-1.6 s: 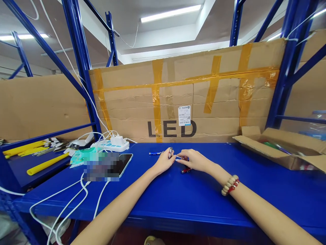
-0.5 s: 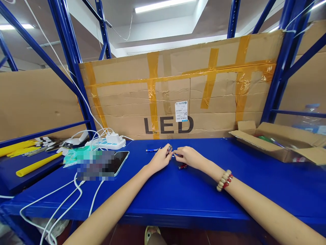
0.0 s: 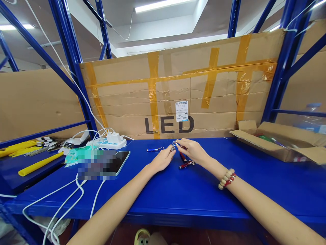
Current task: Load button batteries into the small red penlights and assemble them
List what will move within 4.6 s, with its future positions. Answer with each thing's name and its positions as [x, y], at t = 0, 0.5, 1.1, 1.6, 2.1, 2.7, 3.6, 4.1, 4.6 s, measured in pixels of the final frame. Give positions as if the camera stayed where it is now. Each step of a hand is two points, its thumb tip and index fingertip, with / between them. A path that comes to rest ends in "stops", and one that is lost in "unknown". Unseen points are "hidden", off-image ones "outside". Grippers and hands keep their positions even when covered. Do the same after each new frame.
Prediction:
blue and silver penlight with keychain clip: [173, 148] [173, 148] [169, 154] [162, 153] [160, 151] [158, 150] [150, 151] stops
left hand: [176, 150]/[174, 153] [178, 149]/[176, 153] [170, 154]/[171, 154] [160, 153]/[163, 152] [156, 151]/[161, 152] [154, 150]/[159, 150] [166, 153]/[170, 150] stops
right hand: [177, 146]/[176, 145] [176, 148]/[173, 144] [177, 154]/[172, 151] [177, 157]/[172, 154] [177, 154]/[172, 153] [179, 155]/[172, 154] [182, 153]/[176, 151] stops

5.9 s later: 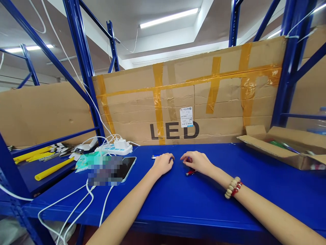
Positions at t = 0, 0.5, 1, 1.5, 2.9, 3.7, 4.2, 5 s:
left hand: [171, 159]/[174, 159] [173, 162]/[177, 160] [173, 161]/[177, 158] [174, 161]/[177, 160] [174, 161]/[178, 159] [183, 162]/[186, 162] [187, 167]/[192, 168] [183, 168]/[190, 170]
right hand: [186, 161]/[181, 160] [188, 157]/[183, 155] [182, 159]/[177, 153] [178, 158]/[173, 150] [181, 152]/[176, 148] [186, 145]/[185, 148] [184, 145]/[197, 155] [183, 147]/[193, 156]

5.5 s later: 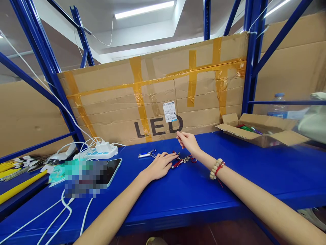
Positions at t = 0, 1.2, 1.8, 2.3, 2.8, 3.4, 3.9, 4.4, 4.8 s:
small red penlight: hidden [170, 158] [166, 153] [164, 148] [165, 152] [168, 153] [169, 155] [167, 156] [169, 155]
left hand: [172, 162]/[179, 156] [171, 162]/[173, 159] [164, 155]/[166, 149] [164, 151]/[164, 149] [169, 156]/[167, 153] [171, 158]/[167, 156] [172, 160]/[167, 158] [168, 159]/[168, 157] [172, 158]/[168, 157]
right hand: [176, 132]/[177, 140] [178, 154]/[178, 151] [175, 157]/[173, 155] [174, 158]/[175, 156] [175, 158]/[175, 155] [177, 157]/[175, 154] stops

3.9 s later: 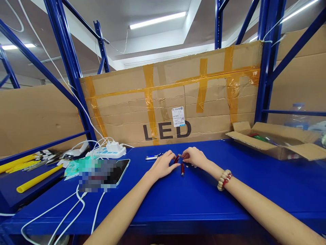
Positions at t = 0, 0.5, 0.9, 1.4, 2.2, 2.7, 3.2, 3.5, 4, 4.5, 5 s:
small red penlight: [177, 159] [175, 160] [177, 159] [174, 153] [171, 154] [171, 152] [172, 154] [171, 154] [167, 155] stops
silver button battery: hidden [181, 156] [182, 156] [173, 148] [172, 150] hidden hidden hidden hidden [172, 164] [174, 151]
left hand: [180, 164]/[175, 162] [176, 163]/[175, 161] [180, 162]/[176, 161] [174, 157]/[175, 153] [172, 156]/[172, 156] [171, 155]/[172, 153] [173, 156]/[174, 153] [171, 156]/[174, 154] [167, 159]/[172, 161] [170, 156]/[167, 157] [171, 157]/[170, 156]
right hand: [185, 161]/[182, 158] [186, 160]/[182, 159] [185, 161]/[182, 159] [175, 149]/[175, 145] [175, 152]/[172, 148] [173, 154]/[173, 154] [180, 143]/[180, 145] [178, 148]/[178, 149] [177, 156]/[176, 156] [173, 166]/[171, 165] [176, 153]/[175, 153]

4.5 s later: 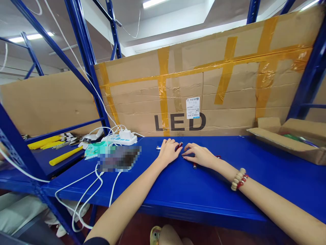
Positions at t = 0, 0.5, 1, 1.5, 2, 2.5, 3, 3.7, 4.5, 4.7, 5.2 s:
silver button battery: [183, 156] [187, 143] [185, 144] [184, 145] hidden hidden hidden hidden hidden hidden hidden
left hand: [181, 147]/[178, 148] [182, 149]/[182, 147] [183, 149]/[181, 148] [184, 149]/[183, 148] [185, 151]/[184, 151] [184, 150]/[183, 149] [185, 151]/[183, 148] [185, 151]/[183, 148] [186, 152]/[184, 148] [185, 152]/[184, 148] [184, 148]/[184, 144]
right hand: [184, 158]/[182, 157] [189, 145]/[187, 145] [187, 146]/[185, 147] [186, 147]/[186, 148] [185, 149]/[186, 149] [188, 144]/[187, 145] [201, 144]/[195, 142] [203, 155]/[198, 153] [203, 160]/[199, 158] [199, 158]/[197, 156] [197, 157]/[199, 157]

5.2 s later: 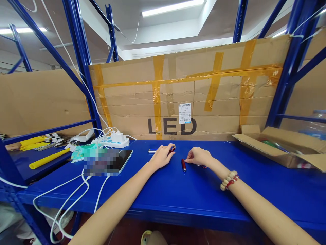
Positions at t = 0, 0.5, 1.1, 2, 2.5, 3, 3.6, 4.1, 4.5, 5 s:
silver button battery: hidden [185, 159] [179, 149] [176, 150] hidden hidden hidden hidden hidden hidden
left hand: [175, 152]/[175, 148] [176, 153]/[176, 149] [176, 155]/[176, 150] [175, 154]/[176, 150] [176, 155]/[174, 150] [175, 155]/[174, 154] stops
right hand: [187, 161]/[188, 161] [186, 160]/[187, 160] [181, 151]/[180, 151] [177, 151]/[176, 153] [189, 153]/[191, 153] [189, 162]/[188, 159] [187, 159]/[186, 158] stops

